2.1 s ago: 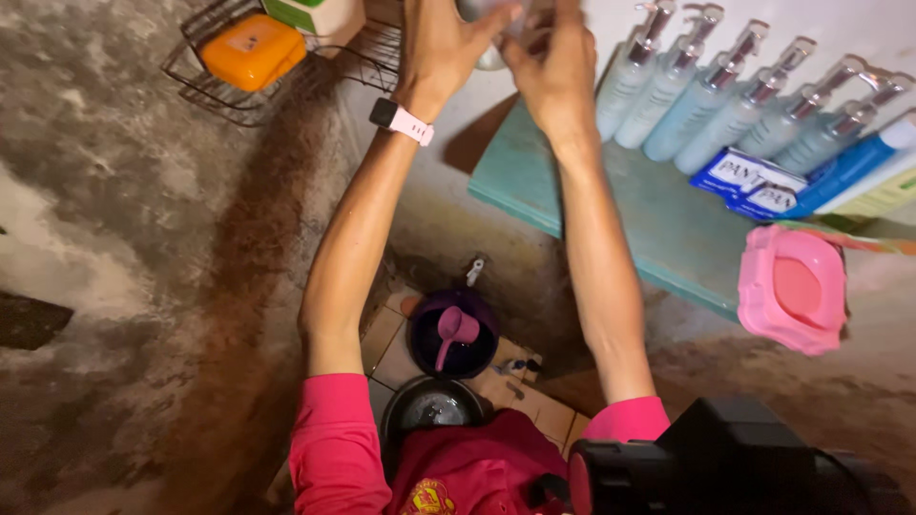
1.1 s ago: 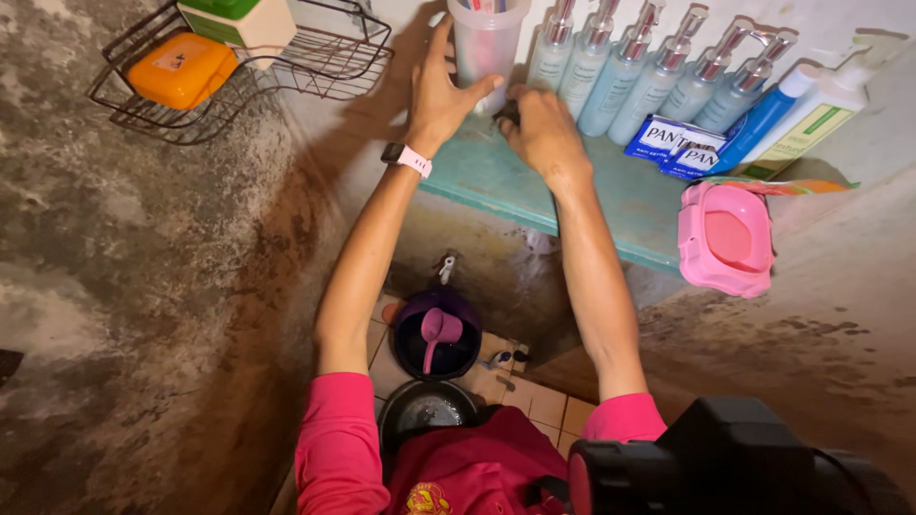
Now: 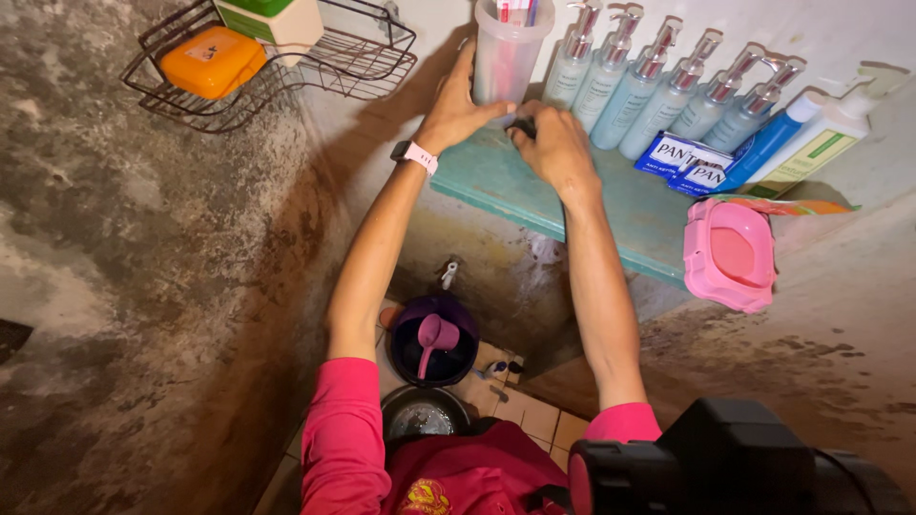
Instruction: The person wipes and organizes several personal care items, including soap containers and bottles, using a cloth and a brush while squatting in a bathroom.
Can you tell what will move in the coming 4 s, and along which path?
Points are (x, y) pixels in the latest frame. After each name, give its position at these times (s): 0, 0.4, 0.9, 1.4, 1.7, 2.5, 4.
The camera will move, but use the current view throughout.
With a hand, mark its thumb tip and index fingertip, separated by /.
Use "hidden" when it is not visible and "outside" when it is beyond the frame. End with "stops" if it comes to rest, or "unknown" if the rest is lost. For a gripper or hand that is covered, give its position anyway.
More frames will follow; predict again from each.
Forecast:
translucent toothbrush cup: (508, 54) (505, 48) (483, 66) (483, 66) (483, 66) (483, 66) hidden
pink soap dish: (730, 255) (730, 255) (730, 255) (746, 248) (729, 242) (744, 220) hidden
orange refill pouch: (790, 206) (790, 206) (790, 206) (801, 190) (797, 162) (810, 157) hidden
left hand: (513, 110)/(477, 28) (509, 113)/(487, 52) (508, 156)/(483, 102) (776, 195)/(779, 176) (782, 153)/(793, 129) (791, 146)/(810, 115) outside
right hand: (512, 133)/(519, 114) (510, 128)/(520, 108) (649, 293)/(707, 289) (704, 263)/(795, 248) (724, 276)/(793, 241) (770, 255)/(780, 238) (438, 428)/(435, 438)

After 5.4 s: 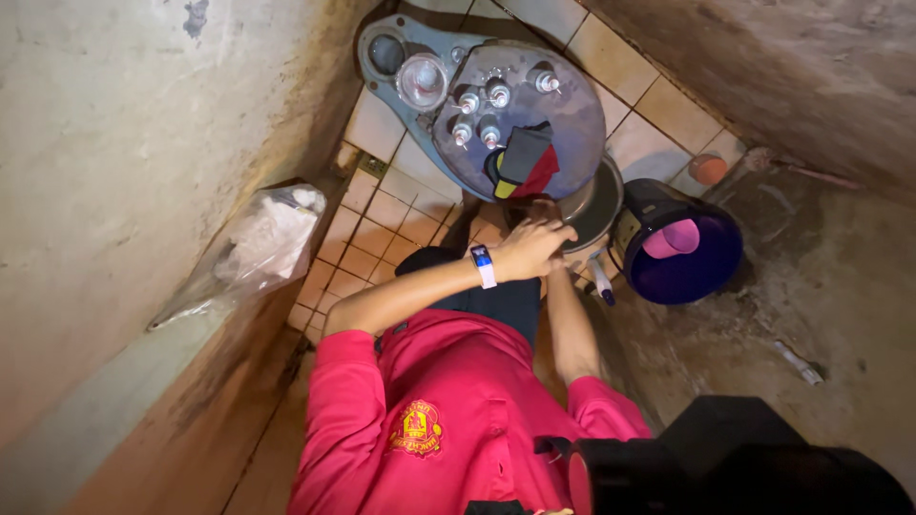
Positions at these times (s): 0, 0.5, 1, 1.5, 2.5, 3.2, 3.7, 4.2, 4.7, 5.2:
red cloth: (540, 173) (536, 188) (529, 196) (550, 235) (717, 357) (679, 321) (655, 304) (669, 276) (655, 310) (661, 306)
pale blue pump bottle: (462, 132) (462, 132) (448, 157) (449, 170) (884, 502) outside outside outside outside outside
left hand: (566, 268)/(573, 244) (510, 262)/(508, 248) (453, 189)/(432, 152) (457, 170)/(441, 145) (724, 353)/(768, 351) (769, 389)/(794, 367) (775, 396)/(794, 364) (686, 428)/(728, 446) (779, 391)/(810, 358) (778, 376)/(811, 355)
right hand: (568, 229)/(577, 217) (534, 181)/(563, 166) (546, 191)/(559, 184) (589, 213)/(582, 202) (728, 328)/(754, 319) (704, 319)/(718, 300) (695, 312)/(694, 283) (682, 327)/(685, 306) (685, 330)/(686, 312) (711, 343)/(735, 332)

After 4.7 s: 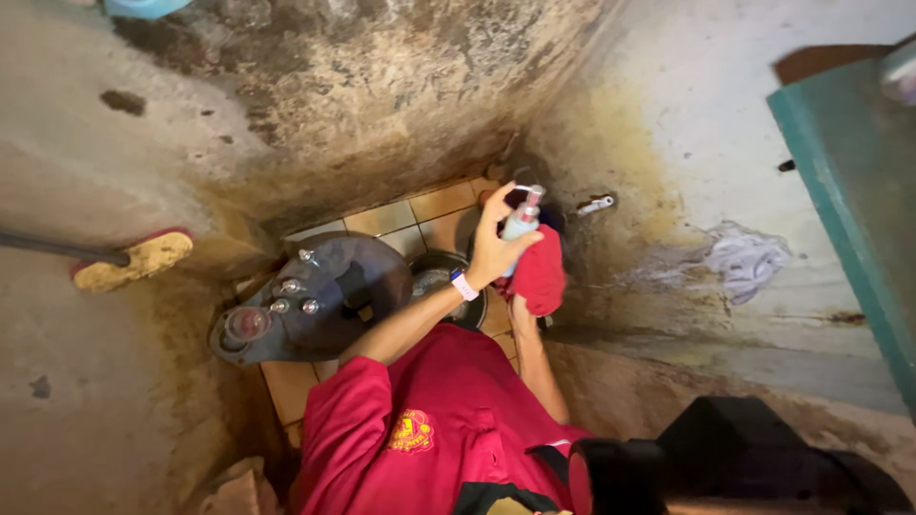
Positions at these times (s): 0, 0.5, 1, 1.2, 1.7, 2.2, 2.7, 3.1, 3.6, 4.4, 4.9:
red cloth: (540, 270) (531, 263) (500, 253) (476, 282) (444, 284) (400, 313) (378, 310) (397, 287) (393, 265) stops
pale blue pump bottle: (520, 225) (512, 246) (476, 225) (461, 223) (397, 270) (362, 300) (359, 296) (324, 334) (385, 292) (655, 238) outside
left hand: (539, 240)/(526, 210) (508, 235)/(517, 209) (486, 215)/(483, 201) (459, 211)/(468, 216) (414, 266)/(406, 259) (375, 292)/(364, 286) (371, 303)/(360, 288) (339, 332)/(308, 316) (398, 303)/(366, 276) (689, 269)/(742, 260) (908, 333)/outside
right hand: (526, 263)/(520, 253) (513, 255)/(520, 236) (477, 255)/(488, 234) (461, 261)/(481, 239) (408, 282)/(404, 270) (374, 323)/(376, 281) (372, 310)/(367, 273) (406, 282)/(395, 260) (406, 284)/(400, 268) (713, 279)/(718, 274) outside

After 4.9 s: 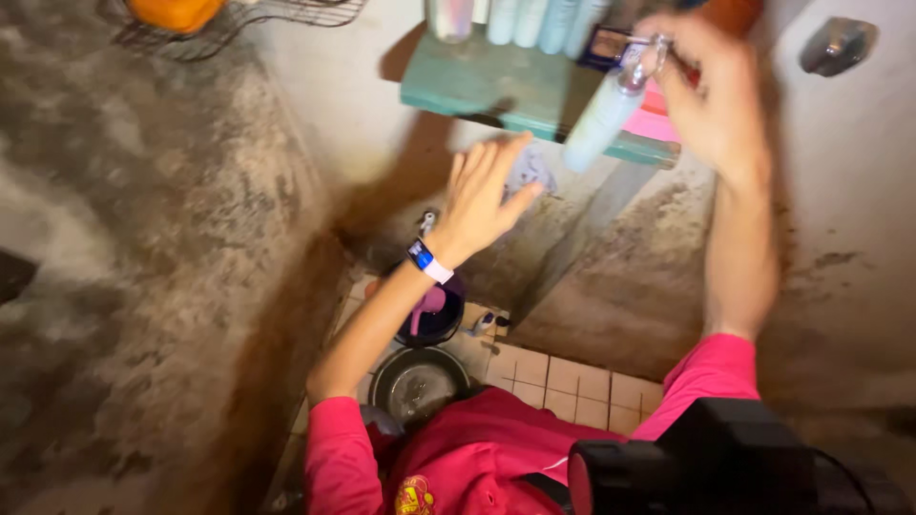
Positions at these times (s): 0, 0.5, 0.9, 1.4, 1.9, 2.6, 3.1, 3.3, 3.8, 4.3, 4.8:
red cloth: (320, 450) (320, 450) (320, 450) (320, 450) (320, 450) (320, 450) (320, 450) (320, 450) (320, 450) (297, 439) (332, 405)
pale blue pump bottle: (605, 114) (547, 40) outside outside outside hidden hidden hidden hidden hidden hidden
left hand: (535, 189)/(522, 135) (471, 52)/(460, 28) (504, 48)/(480, 2) (503, 44)/(479, 1) (464, 120)/(437, 79) (339, 489)/(329, 496) outside outside (339, 497)/(318, 510) (268, 469)/(253, 469) (284, 451)/(255, 449)

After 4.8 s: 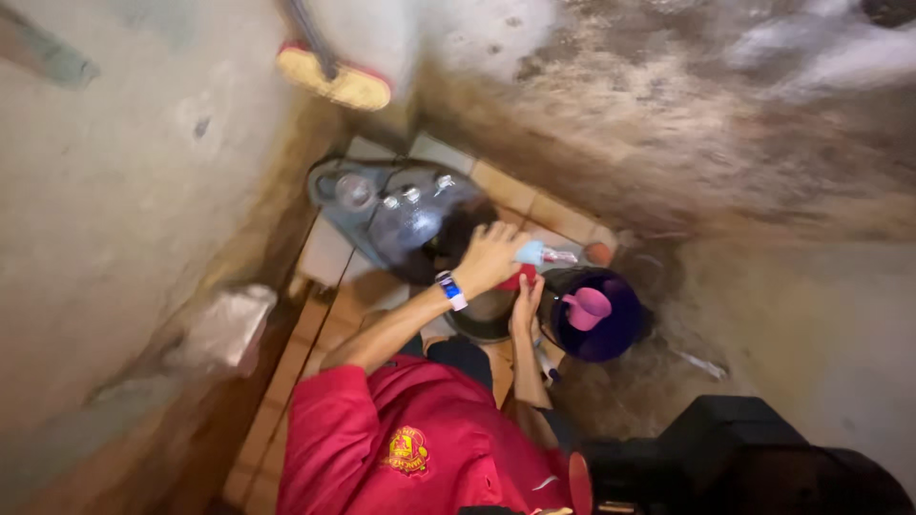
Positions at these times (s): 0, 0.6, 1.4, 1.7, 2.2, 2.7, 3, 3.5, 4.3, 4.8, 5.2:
red cloth: (518, 276) (578, 299) (602, 324) (619, 334) (600, 306) (606, 301) (609, 314) (573, 315) (596, 306) (597, 302) (559, 317)
light blue pump bottle: (530, 253) (578, 296) (602, 319) (605, 326) (613, 314) (622, 318) (635, 329) (580, 320) (627, 282) (609, 292) (584, 294)
left hand: (519, 265)/(528, 241) (570, 307)/(575, 282) (592, 338)/(600, 316) (597, 333)/(592, 296) (600, 327)/(589, 298) (587, 335)/(606, 304) (594, 336)/(612, 309) (606, 293)/(619, 292) (650, 286)/(641, 283) (618, 263)/(612, 268) (580, 231)/(576, 249)
right hand: (527, 270)/(530, 265) (603, 296)/(600, 283) (627, 327)/(640, 303) (645, 340)/(657, 314) (608, 325)/(616, 309) (607, 315)/(617, 300) (606, 320)/(617, 304) (581, 310)/(594, 287) (591, 311)/(629, 300) (632, 312)/(631, 286) (613, 314)/(600, 287)

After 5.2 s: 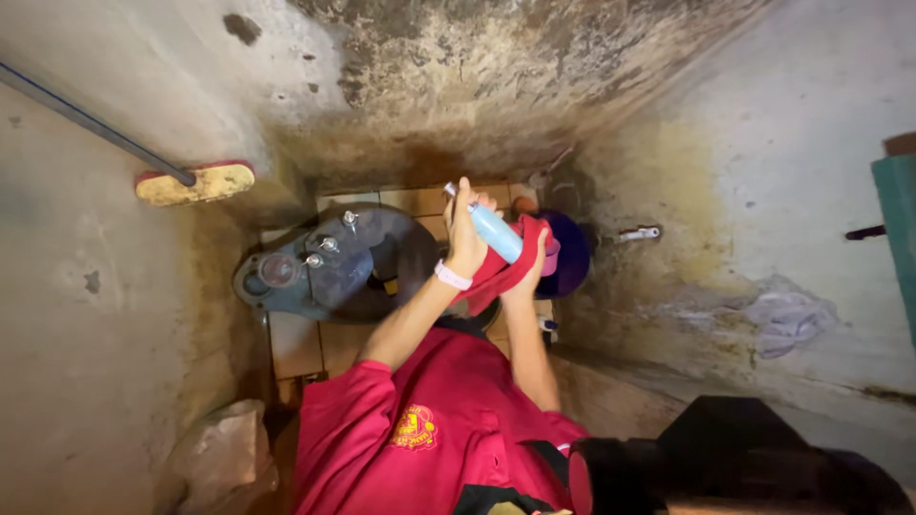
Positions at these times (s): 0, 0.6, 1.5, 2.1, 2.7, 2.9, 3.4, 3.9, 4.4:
red cloth: (512, 265) (496, 246) (545, 281) (542, 263) (535, 264) (543, 259) (526, 267) (535, 275) (535, 271)
light blue pump bottle: (495, 233) (478, 219) (514, 242) (513, 256) (499, 260) (505, 245) (514, 240) (511, 246) (512, 249)
left hand: (462, 184)/(471, 201) (473, 187)/(487, 184) (532, 254)/(520, 236) (524, 271)/(515, 236) (509, 274)/(515, 259) (520, 261)/(498, 237) (502, 257)/(503, 235) (521, 254)/(506, 234) (522, 263)/(510, 242)
right hand: (547, 234)/(523, 219) (489, 253)/(505, 223) (565, 265)/(567, 258) (527, 265)/(537, 256) (525, 258)/(548, 233) (532, 261)/(562, 246) (512, 272)/(534, 247) (530, 276)/(552, 265) (523, 265)/(539, 254)

